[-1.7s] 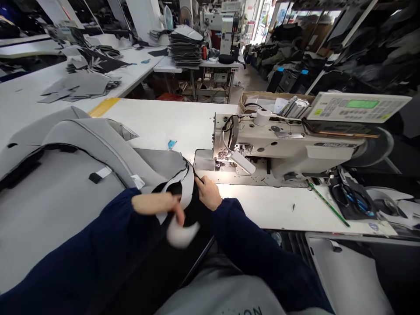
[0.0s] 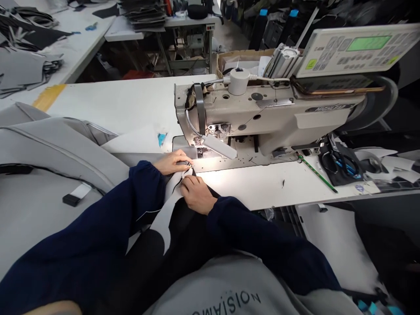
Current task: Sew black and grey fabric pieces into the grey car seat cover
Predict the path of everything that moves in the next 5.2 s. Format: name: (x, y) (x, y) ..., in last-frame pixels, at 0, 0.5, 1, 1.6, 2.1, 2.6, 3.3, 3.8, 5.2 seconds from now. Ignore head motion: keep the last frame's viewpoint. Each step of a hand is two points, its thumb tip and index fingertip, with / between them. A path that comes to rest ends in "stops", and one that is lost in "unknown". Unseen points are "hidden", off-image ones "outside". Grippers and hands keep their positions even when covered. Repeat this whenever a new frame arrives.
curved black and grey fabric strip: (167, 208) (168, 205) (166, 199) (163, 195) (159, 194) (164, 192) (172, 189) (176, 193) (185, 198)
right hand: (184, 192)/(183, 191) (184, 192)/(182, 190) (175, 186)/(175, 185) (173, 191)/(172, 189) (171, 185)/(169, 184) (158, 174)/(157, 174) (190, 178)/(186, 171) (189, 184)/(185, 174) (192, 178)/(191, 168)

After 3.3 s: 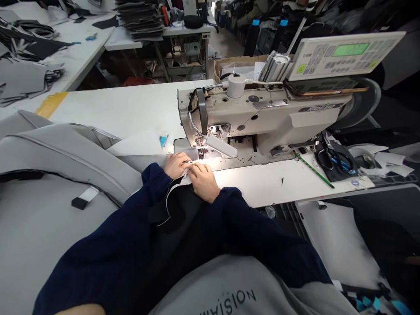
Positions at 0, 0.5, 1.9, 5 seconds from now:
grey car seat cover: (77, 201) (80, 202) (79, 203) (107, 192)
curved black and grey fabric strip: (175, 190) (178, 194) (187, 199) (202, 182)
left hand: (190, 162)/(191, 164) (192, 162)/(192, 163) (190, 164)/(195, 163) (198, 143)/(194, 143)
right hand: (192, 179)/(188, 171) (191, 184)/(187, 174) (194, 179)/(192, 168) (205, 161)/(201, 157)

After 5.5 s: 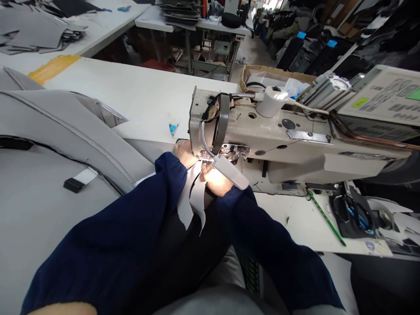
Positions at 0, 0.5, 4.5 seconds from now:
grey car seat cover: (75, 184) (77, 186) (98, 151)
curved black and grey fabric strip: (196, 194) (196, 204) (189, 198)
left hand: (203, 153)/(200, 149) (205, 174)/(205, 173) (203, 169)/(202, 172)

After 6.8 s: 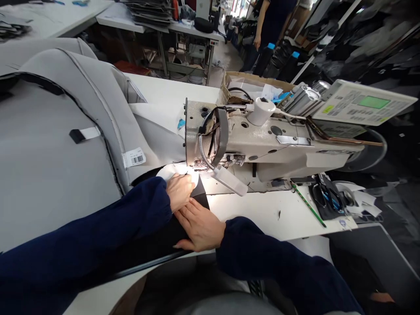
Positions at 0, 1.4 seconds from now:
grey car seat cover: (82, 157) (124, 147)
curved black and grey fabric strip: (177, 175) (167, 173)
right hand: (174, 249)/(173, 210) (162, 255)/(174, 221)

